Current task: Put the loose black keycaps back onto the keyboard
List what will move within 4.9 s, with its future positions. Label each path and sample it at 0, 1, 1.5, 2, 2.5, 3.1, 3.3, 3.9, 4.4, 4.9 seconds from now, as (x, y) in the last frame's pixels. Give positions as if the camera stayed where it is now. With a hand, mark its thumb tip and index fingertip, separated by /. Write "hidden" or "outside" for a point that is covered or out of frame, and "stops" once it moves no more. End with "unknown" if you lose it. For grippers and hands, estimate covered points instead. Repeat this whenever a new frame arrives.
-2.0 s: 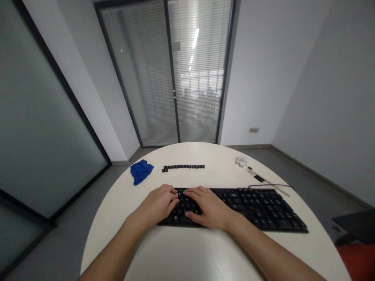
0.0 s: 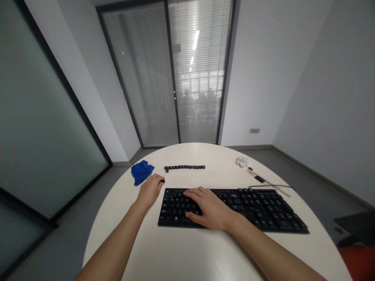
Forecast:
black keycap: (162, 181) (166, 189) (168, 188) (166, 191) stops
left hand: (162, 183)/(164, 181) (167, 189)/(171, 189) (167, 189)/(172, 187) (166, 193)/(172, 191) (168, 194)/(169, 194) (169, 194)/(168, 196) (169, 194)/(168, 196) (169, 193)/(167, 193) (169, 192)/(165, 187) (166, 174)/(167, 168)

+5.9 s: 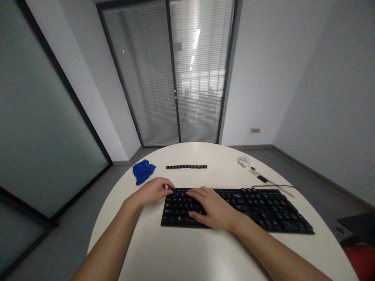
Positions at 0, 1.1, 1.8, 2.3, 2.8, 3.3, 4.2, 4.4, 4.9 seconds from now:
black keycap: (206, 166) (206, 166) (206, 166) (206, 166) (206, 167) (223, 177) (226, 185) (226, 185) (225, 188)
left hand: (172, 191)/(175, 191) (174, 198)/(170, 203) (186, 187)/(186, 182) (203, 204)/(199, 188) (194, 197)/(190, 182) (193, 197)/(191, 183) (194, 197)/(191, 183) (193, 198)/(191, 183) (190, 198)/(190, 187)
right hand: (191, 215)/(186, 195) (191, 215)/(186, 195) (195, 200)/(190, 190) (213, 178)/(213, 168) (209, 169)/(208, 168) (225, 179)/(223, 178) (228, 186)/(226, 187) (229, 187)/(226, 188) (227, 188)/(226, 191)

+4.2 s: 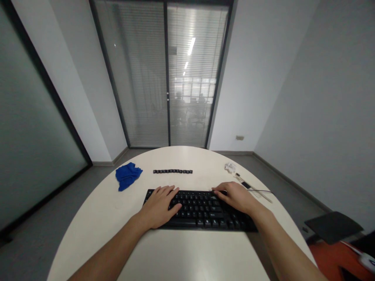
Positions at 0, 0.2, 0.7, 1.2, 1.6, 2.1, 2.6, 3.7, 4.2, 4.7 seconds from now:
black keycap: (191, 172) (191, 172) (191, 172) (191, 172) (192, 173) (209, 188) (209, 194) (207, 193) hidden hidden
left hand: (181, 204)/(180, 189) (181, 204)/(179, 189) (178, 204)/(178, 193) (183, 209)/(185, 195) (183, 208)/(185, 196) (183, 209)/(185, 197) (201, 212)/(196, 195) (204, 227)/(197, 199) stops
right hand: (216, 192)/(213, 193) (216, 192)/(213, 193) (214, 194)/(213, 196) (196, 175)/(195, 169) (194, 175)/(193, 172) (209, 188)/(208, 191) (210, 194)/(207, 195) (214, 195)/(209, 195) (196, 177)/(194, 172) (193, 176)/(192, 175)

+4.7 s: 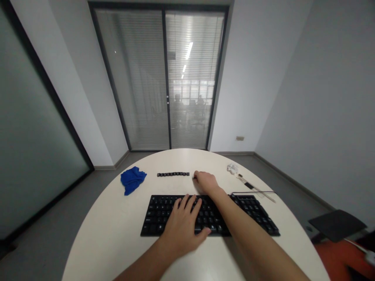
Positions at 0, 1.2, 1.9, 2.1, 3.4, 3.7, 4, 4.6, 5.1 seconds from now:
black keycap: (195, 176) (210, 195) (209, 196) (210, 197) hidden hidden hidden hidden hidden
black keycap: (188, 174) (188, 174) (188, 174) (188, 174) (194, 178) (200, 189) (201, 194) (203, 196) (204, 196)
left hand: (210, 230)/(202, 200) (207, 229)/(203, 201) (207, 229)/(202, 201) (206, 226)/(201, 199) (193, 179)/(195, 179) (199, 191)/(201, 187) (199, 195)/(201, 192) (202, 197)/(205, 194) (203, 197)/(206, 195)
right hand: (196, 178)/(196, 177) (210, 196)/(206, 194) (210, 197)/(206, 196) (209, 200)/(206, 197) (211, 203)/(210, 206) (209, 195)/(210, 198) (209, 193)/(207, 197) stops

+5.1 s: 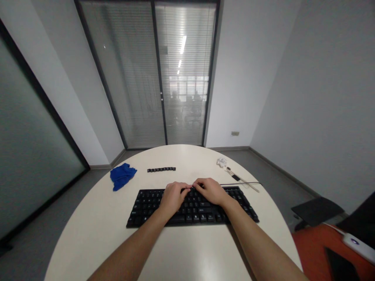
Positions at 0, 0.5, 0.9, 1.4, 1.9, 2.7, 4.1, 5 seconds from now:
black keycap: (174, 169) (174, 169) (174, 169) (174, 169) (176, 171) (182, 187) (185, 189) (186, 190)
left hand: (190, 190)/(193, 188) (188, 192)/(194, 190) (190, 193)/(194, 194) (176, 178)/(178, 173) (175, 173)/(179, 174) (181, 188)/(185, 185) (180, 191)/(188, 191) (180, 195)/(186, 195)

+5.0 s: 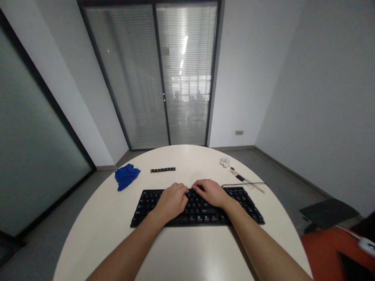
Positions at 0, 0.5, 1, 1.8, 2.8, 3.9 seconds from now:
black keycap: (174, 169) (176, 170) (178, 172) (180, 188) stops
left hand: (183, 195)/(189, 195) (173, 176)/(176, 170) (176, 174)/(179, 176) (180, 189)/(183, 187) (180, 188)/(184, 187) (180, 195)/(188, 191)

